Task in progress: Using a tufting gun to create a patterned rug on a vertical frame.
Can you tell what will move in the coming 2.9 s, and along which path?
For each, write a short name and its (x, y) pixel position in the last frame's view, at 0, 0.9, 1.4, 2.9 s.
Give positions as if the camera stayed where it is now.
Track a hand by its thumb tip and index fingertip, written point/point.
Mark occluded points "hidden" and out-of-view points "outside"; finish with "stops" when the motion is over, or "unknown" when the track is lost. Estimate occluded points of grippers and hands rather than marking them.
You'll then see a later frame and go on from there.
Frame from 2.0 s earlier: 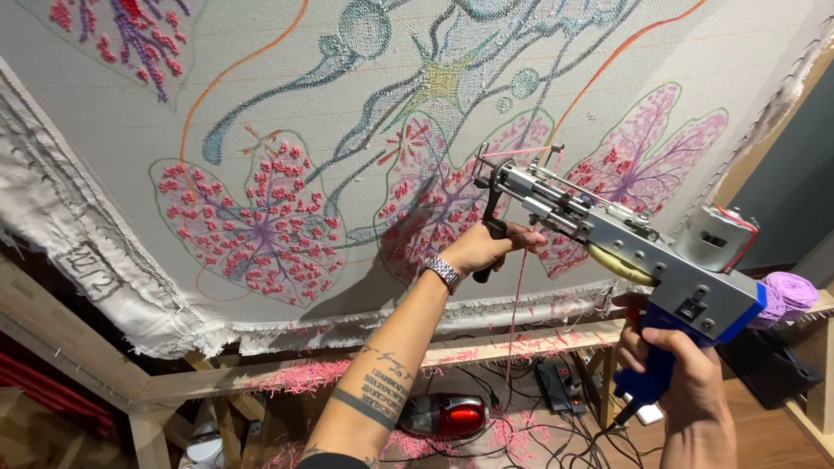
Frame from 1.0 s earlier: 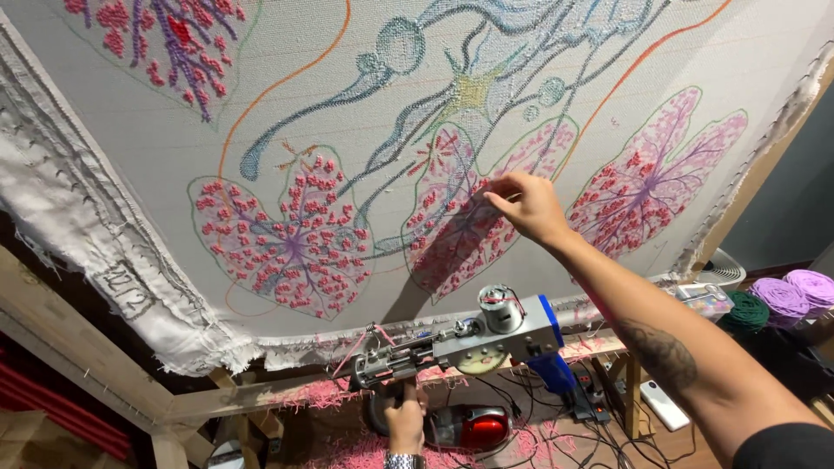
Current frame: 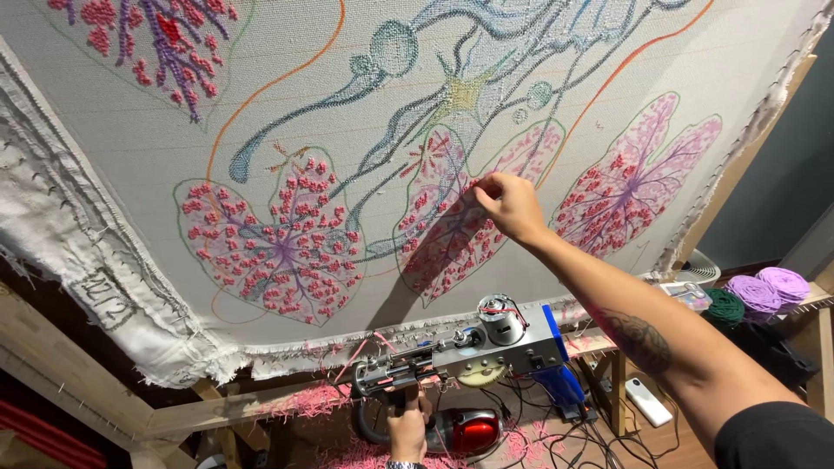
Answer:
left hand: (411, 382)/(424, 398) (416, 382)/(426, 393) (416, 382)/(432, 396) (427, 390)/(428, 388)
right hand: (476, 189)/(481, 185) (480, 203)/(492, 206) (477, 232)/(476, 187) (536, 380)/(536, 341)

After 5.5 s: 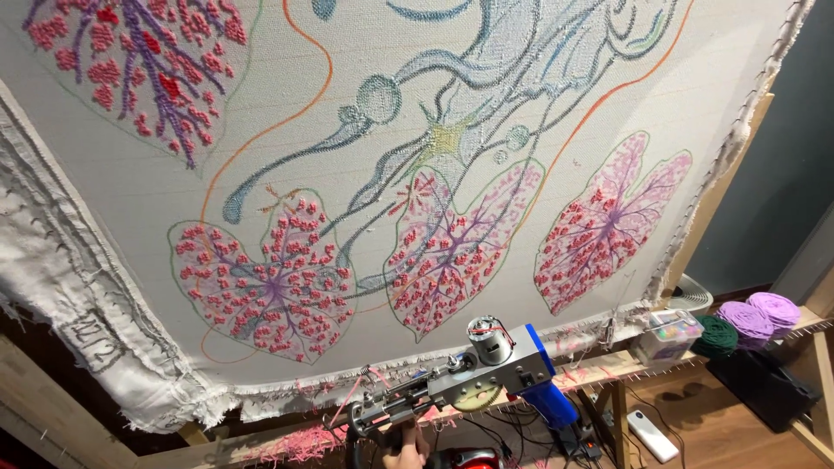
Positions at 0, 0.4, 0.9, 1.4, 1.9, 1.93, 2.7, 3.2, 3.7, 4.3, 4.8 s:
silver and blue tufting gun: (467, 384) (467, 382) (467, 378) (468, 376) (474, 374) (475, 373) (571, 290) (590, 291) (623, 292) (619, 276) (617, 277)
left hand: (410, 419)/(416, 414) (408, 421)/(418, 410) (409, 418)/(410, 403) (413, 416)/(415, 401) (419, 417)/(418, 403) (420, 416)/(420, 402) (474, 321)/(482, 316) (496, 324)/(498, 324) (527, 304)/(518, 310) (520, 277)/(504, 293) (518, 280)/(504, 295)

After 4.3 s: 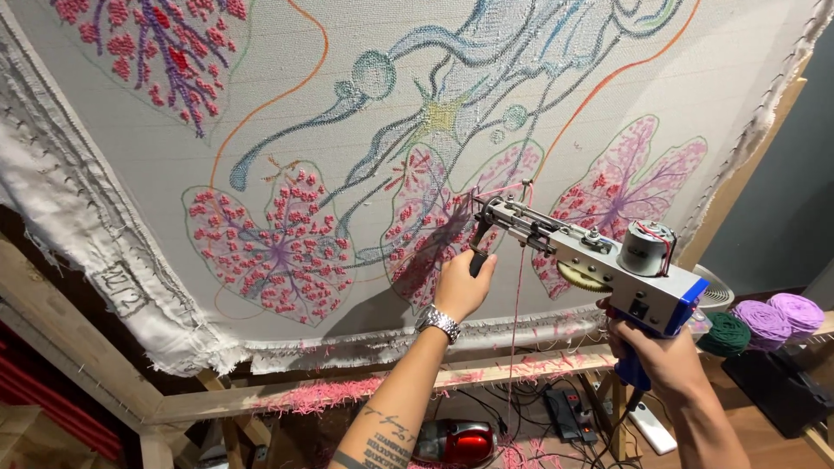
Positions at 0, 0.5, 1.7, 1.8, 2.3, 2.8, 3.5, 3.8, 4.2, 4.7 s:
silver and blue tufting gun: (593, 261) (591, 261) (531, 248) (535, 242) (540, 235) (560, 237) (625, 257) (622, 255) (619, 257) (614, 257)
left hand: (494, 257)/(480, 271) (493, 260)/(480, 274) (457, 228)/(445, 234) (457, 228)/(445, 234) (461, 223)/(447, 233) (491, 239)/(493, 236) (542, 266)/(545, 266) (539, 267)/(540, 270) (527, 280)/(528, 280) (534, 280)/(536, 279)
right hand: (619, 325)/(615, 314) (615, 325)/(613, 314) (545, 304)/(552, 285) (544, 301)/(546, 282) (550, 297)/(550, 294) (576, 298)/(576, 293) (674, 328)/(665, 325) (663, 324)/(638, 307) (664, 325)/(648, 315) (656, 329)/(636, 314)

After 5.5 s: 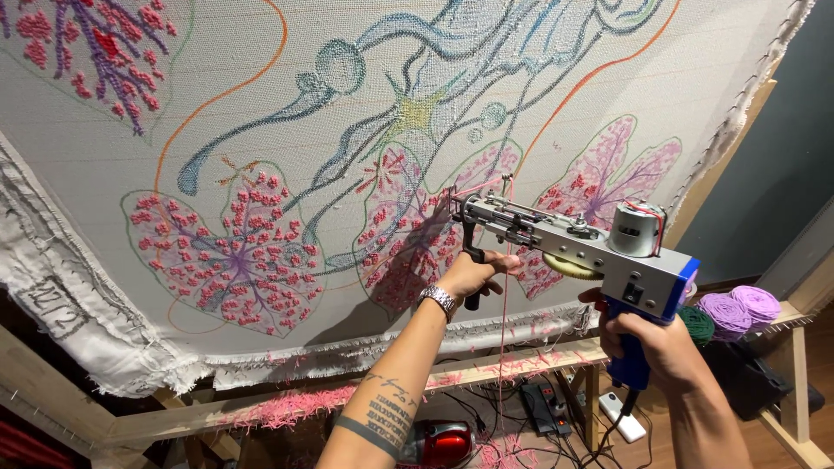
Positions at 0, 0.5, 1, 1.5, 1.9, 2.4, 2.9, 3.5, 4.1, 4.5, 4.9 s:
silver and blue tufting gun: (580, 251) (529, 237) (532, 232) (562, 239) (616, 249) (631, 248) (629, 251) (617, 256) (614, 259) (607, 260) (608, 263)
left hand: (513, 259)/(516, 262) (492, 237)/(486, 236) (493, 230)/(486, 230) (507, 244)/(509, 244) (525, 252)/(537, 249) (448, 196)/(463, 206) (452, 210)/(459, 212) (447, 201)/(440, 201) (456, 225)/(447, 228) (513, 273)/(519, 262) (522, 280)/(536, 276)
right hand: (616, 320)/(610, 318) (546, 305)/(553, 310) (546, 295)/(547, 296) (592, 303)/(586, 287) (657, 327)/(648, 322) (668, 331)/(652, 317) (666, 332)/(659, 326) (656, 339)/(642, 325) (651, 341)/(644, 332) (650, 340)/(645, 339) (658, 344)/(636, 324)

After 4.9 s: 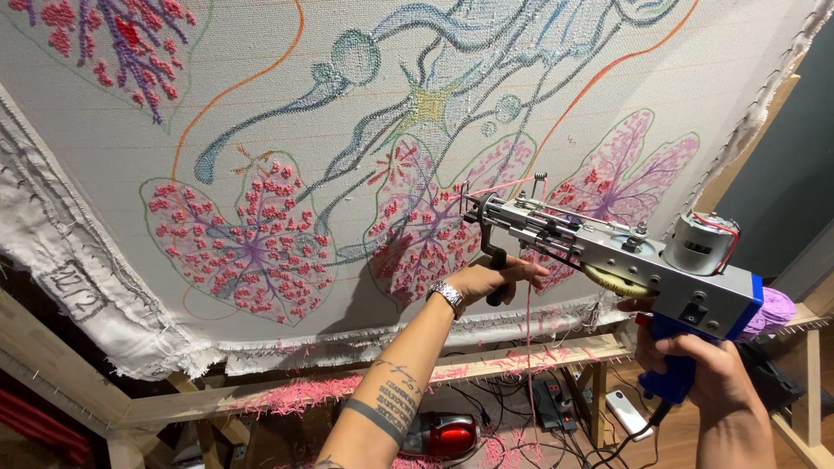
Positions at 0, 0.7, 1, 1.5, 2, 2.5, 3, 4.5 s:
silver and blue tufting gun: (620, 261) (597, 249) (587, 246) (546, 234) (538, 232) (544, 227) (580, 242) (591, 260)
left hand: (531, 275)/(546, 272) (534, 271)/(534, 270) (530, 264)/(528, 264) (508, 241)/(506, 241) (496, 231)/(497, 230) (499, 225)/(502, 225) (521, 246)/(527, 240) (518, 274)/(522, 276)
right hand: (669, 345)/(647, 323) (633, 330)/(613, 312) (620, 323)/(602, 301) (568, 302)/(568, 301) (550, 298)/(551, 302) (560, 290)/(559, 289) (607, 318)/(595, 295) (632, 343)/(625, 340)

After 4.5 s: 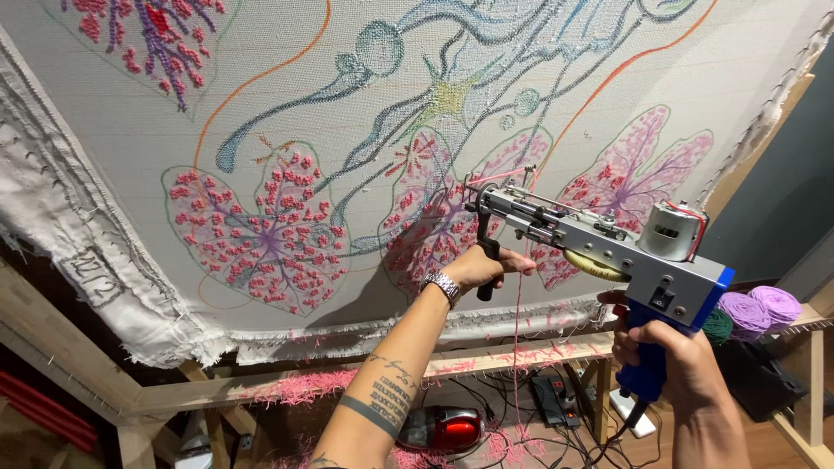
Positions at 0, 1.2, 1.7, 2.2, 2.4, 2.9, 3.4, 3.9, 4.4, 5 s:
silver and blue tufting gun: (602, 250) (522, 225) (528, 216) (581, 231) (596, 240) (633, 254) (668, 246) (657, 245) (629, 229) (612, 230)
left hand: (528, 263)/(532, 266) (485, 219)/(483, 215) (488, 211)/(491, 212) (501, 235)/(516, 221) (506, 248)/(527, 235) (539, 260)/(550, 247) (554, 253)/(577, 256) (543, 272)/(544, 281) (537, 257)/(541, 265) (521, 268)/(522, 275)
right hand: (641, 331)/(634, 328) (528, 287)/(528, 276) (537, 277)/(533, 269) (612, 298)/(597, 281) (650, 310)/(637, 289) (686, 332)/(668, 302) (709, 328)/(675, 298) (699, 317)/(654, 290) (674, 298)/(634, 278) (660, 300)/(628, 277)

